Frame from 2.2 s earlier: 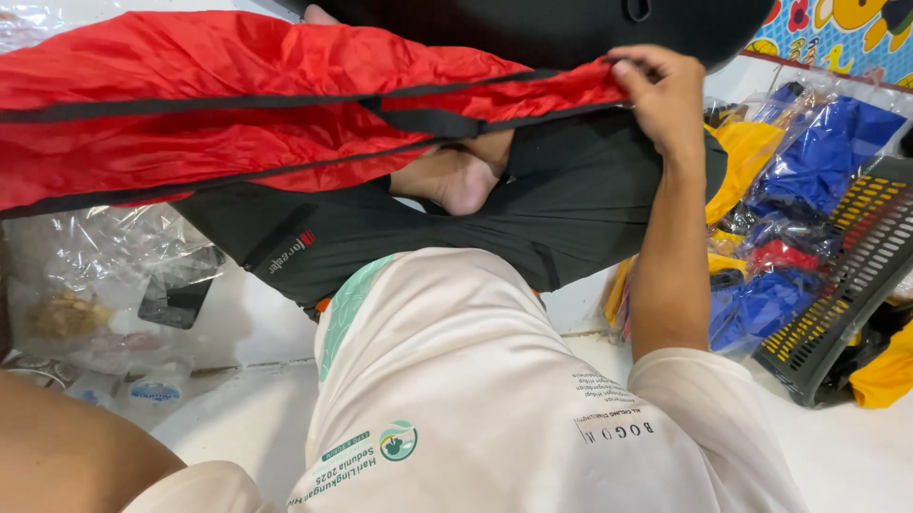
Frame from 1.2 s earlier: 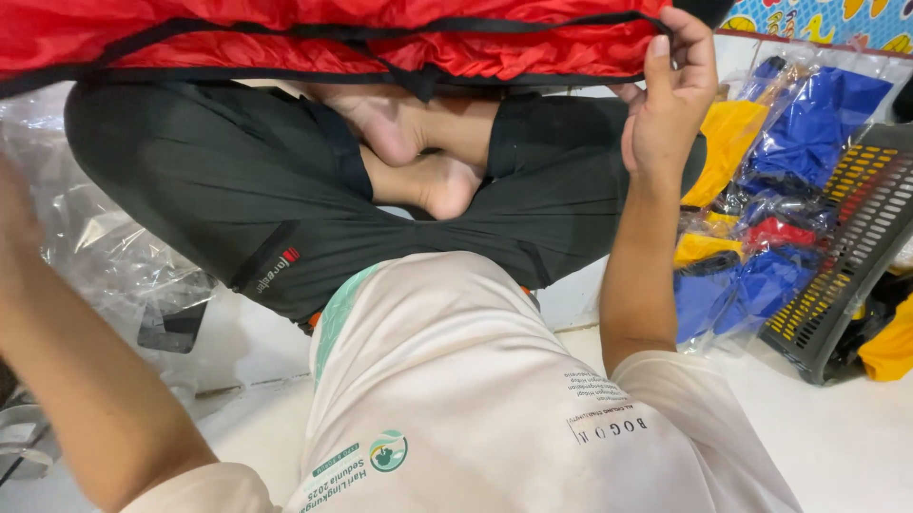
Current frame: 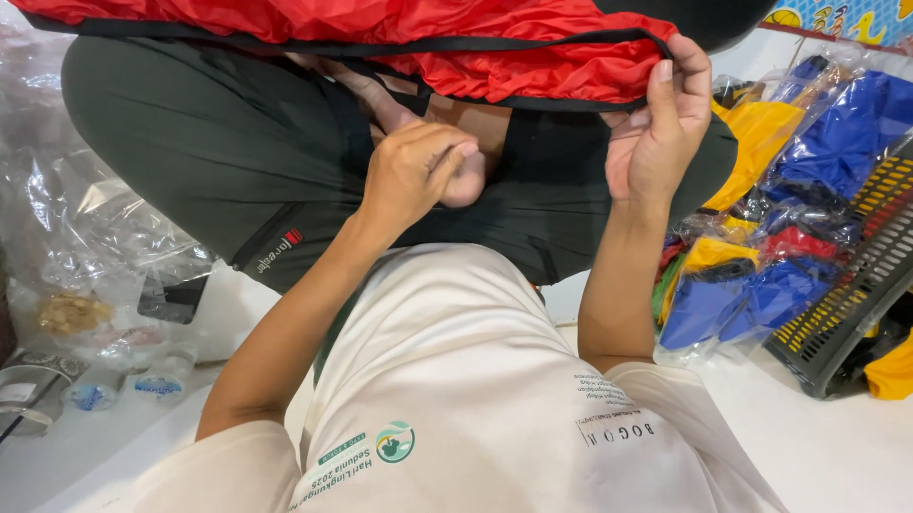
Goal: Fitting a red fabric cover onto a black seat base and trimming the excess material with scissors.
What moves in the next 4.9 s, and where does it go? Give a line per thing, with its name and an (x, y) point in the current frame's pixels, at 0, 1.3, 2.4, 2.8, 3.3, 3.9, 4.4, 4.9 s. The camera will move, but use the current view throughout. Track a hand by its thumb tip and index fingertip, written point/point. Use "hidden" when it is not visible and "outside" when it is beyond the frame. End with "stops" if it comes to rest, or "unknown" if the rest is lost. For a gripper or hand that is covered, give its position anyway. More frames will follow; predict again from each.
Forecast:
red fabric cover with black trim: (414, 31) (451, 42) (436, 42) (445, 41) (435, 50) (427, 45) (453, 45) (468, 43)
left hand: (472, 153)/(468, 144) (487, 104)/(480, 105) (491, 115)/(490, 122) (500, 121)/(497, 106) (500, 126)/(498, 100) (492, 149)/(499, 146) (540, 110)/(558, 124) (531, 106)/(551, 100)
right hand: (666, 70)/(676, 40) (611, 85)/(633, 57) (612, 83)/(614, 80) (720, 166)/(722, 162) (712, 189)/(693, 190) (587, 86)/(610, 68) (611, 123)/(622, 106) (577, 173)/(582, 182)

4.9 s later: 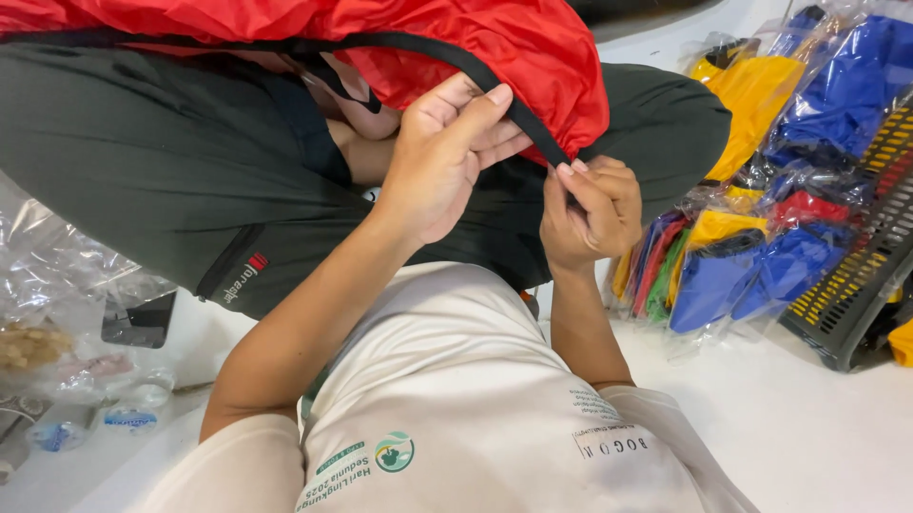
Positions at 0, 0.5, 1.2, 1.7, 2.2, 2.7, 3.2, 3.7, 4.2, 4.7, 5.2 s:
red fabric cover with black trim: (428, 31) (416, 36) (409, 31) (322, 2) outside outside outside (196, 3) (169, 10) (133, 3) (121, 11)
black-handled scissors: hidden hidden hidden hidden hidden hidden outside (488, 9) (574, 20) (429, 10) (430, 43)
left hand: (498, 98)/(519, 90) (487, 99)/(504, 72) (499, 106)/(518, 87) (478, 88)/(484, 64) (434, 77)/(426, 66) (482, 115)/(433, 12) (448, 73)/outside (359, 65)/(323, 42) (382, 94)/(356, 63) (382, 84)/(367, 50) (316, 69)/(301, 31)
right hand: (558, 163)/(562, 173) (539, 158)/(546, 162) (529, 165)/(539, 168) outside unknown

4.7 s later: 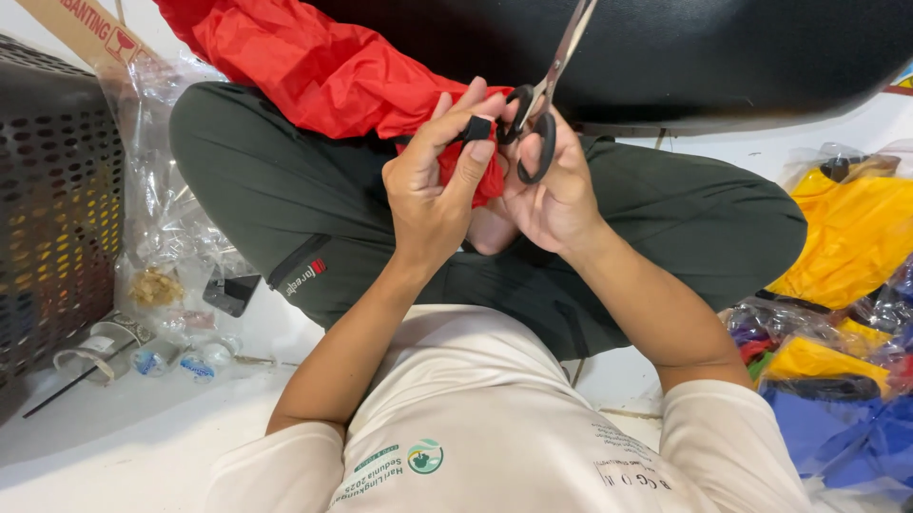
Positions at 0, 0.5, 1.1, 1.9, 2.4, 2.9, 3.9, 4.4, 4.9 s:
red fabric cover with black trim: (342, 74) (337, 80) (320, 55) (309, 48) (303, 55) (306, 39) (299, 54) (301, 45) (294, 38)
black-handled scissors: (542, 97) (535, 120) (501, 132) (504, 126) (509, 127) (507, 118) (520, 119) (501, 128) (499, 130)
left hand: (493, 146)/(488, 120) (448, 130)/(446, 103) (438, 126)/(435, 98) (440, 119)/(441, 98) (442, 123)/(444, 103) (439, 118)/(446, 102) (418, 119)/(440, 103) (429, 114)/(430, 94) (433, 118)/(433, 100)
right hand: (530, 147)/(513, 112) (529, 165)/(559, 104) (527, 170)/(538, 130) (503, 151)/(536, 129) (508, 139)/(537, 123) (506, 140)/(534, 125) (515, 137)/(550, 114) (506, 165)/(535, 132) (502, 157)/(531, 134)

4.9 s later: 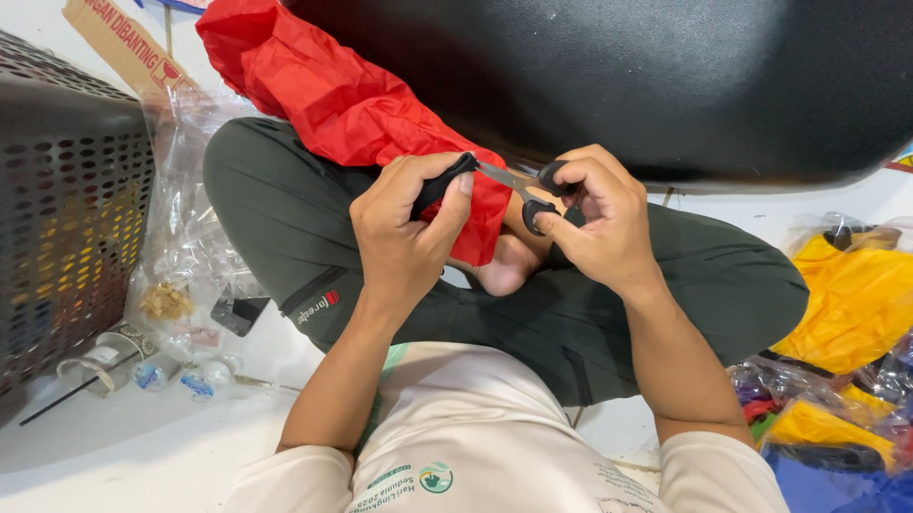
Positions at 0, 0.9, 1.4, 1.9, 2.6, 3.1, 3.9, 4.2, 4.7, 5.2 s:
red fabric cover with black trim: (351, 100) (355, 105) (357, 108) (364, 111) (369, 112) (385, 120) (395, 128) (409, 119) (427, 104) (429, 100)
black-handled scissors: (525, 187) (531, 177) (569, 154) (730, 70) (724, 65) (778, 48) (752, 48) stops
left hand: (467, 173)/(468, 157) (470, 172)/(472, 160) (472, 173)/(472, 152) (474, 177)/(480, 143) (458, 184)/(465, 159) (466, 221)/(489, 192) (545, 268)/(552, 226) (482, 171)/(474, 149) (449, 149)/(462, 138) (428, 150)/(437, 150)
right hand: (523, 207)/(551, 187) (532, 185)/(559, 179) (560, 173)/(582, 165) (692, 82)/(725, 89) (684, 68)/(733, 62) (767, 51)/(809, 47) (547, 212)/(556, 181) (562, 214)/(588, 185) (648, 190)/(697, 171) (657, 193)/(710, 172)

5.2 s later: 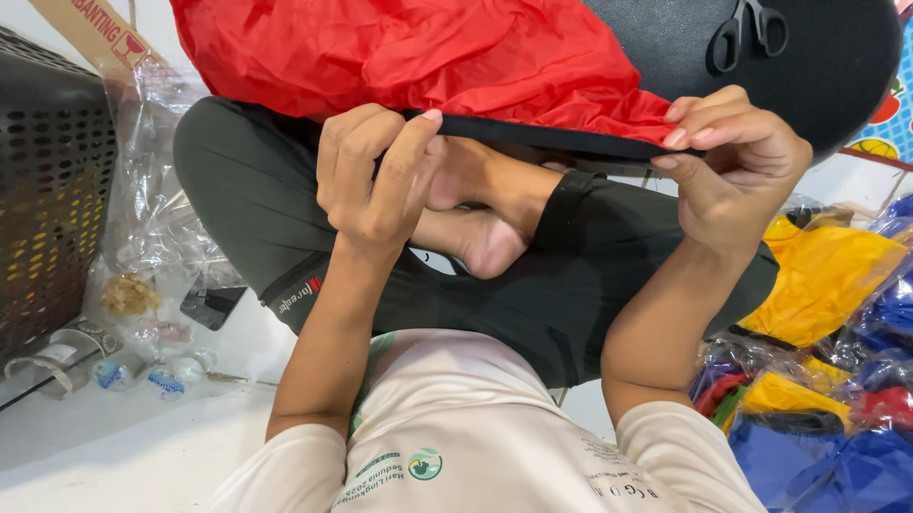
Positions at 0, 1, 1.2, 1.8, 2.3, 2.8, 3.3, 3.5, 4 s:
red fabric cover with black trim: (421, 60) (425, 53) (433, 49) (439, 50) (457, 55) (459, 68) (447, 80) (448, 79) (422, 84)
left hand: (420, 113)/(432, 111) (373, 102)/(385, 110) (343, 102)/(353, 99) (360, 99)/(357, 93) (386, 97)/(371, 92) (391, 113)/(352, 104) (431, 147)/(412, 123) (437, 160)/(427, 140) (454, 169)/(427, 150)
right hand: (648, 164)/(701, 142) (676, 139)/(733, 121) (689, 133)/(752, 119) (715, 118)/(774, 112) (738, 105)/(796, 100) (750, 89)/(800, 79) (747, 73)/(765, 68) (742, 72)/(759, 64) (658, 100)/(657, 82)

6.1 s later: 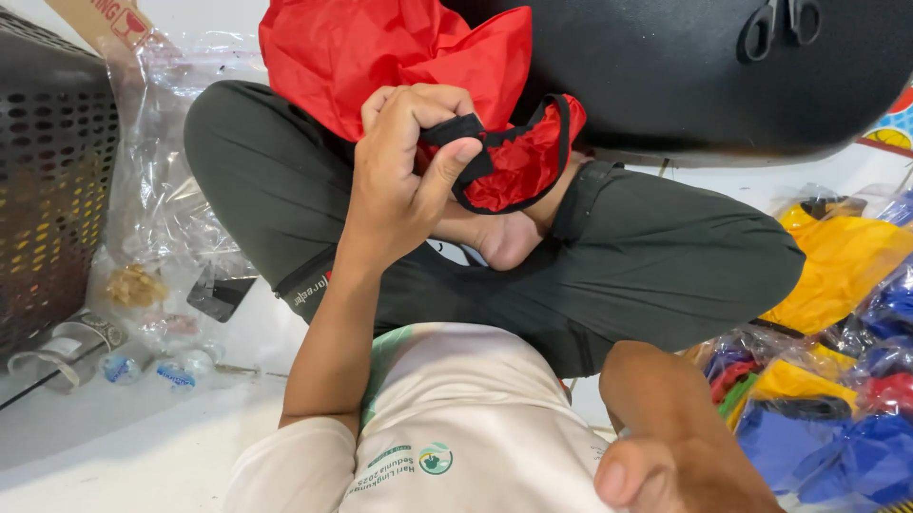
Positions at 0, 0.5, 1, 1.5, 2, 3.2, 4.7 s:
red fabric cover with black trim: (421, 68) (415, 79) (402, 75) (386, 70) (386, 75) (378, 85) (373, 81)
black-handled scissors: (779, 14) (779, 14) (768, 16) (717, 22) (505, 144) (500, 151) (525, 129)
left hand: (483, 149)/(454, 140) (492, 161)/(469, 138) (479, 152)/(461, 129) (443, 148)/(438, 116) (441, 164)/(442, 133) (432, 175)/(447, 139) (438, 158)/(436, 130)
right hand: outside outside (760, 40)/(789, 32) (697, 52)/(738, 24) (527, 187)/(548, 138) (522, 178)/(540, 147) (550, 166)/(561, 116)

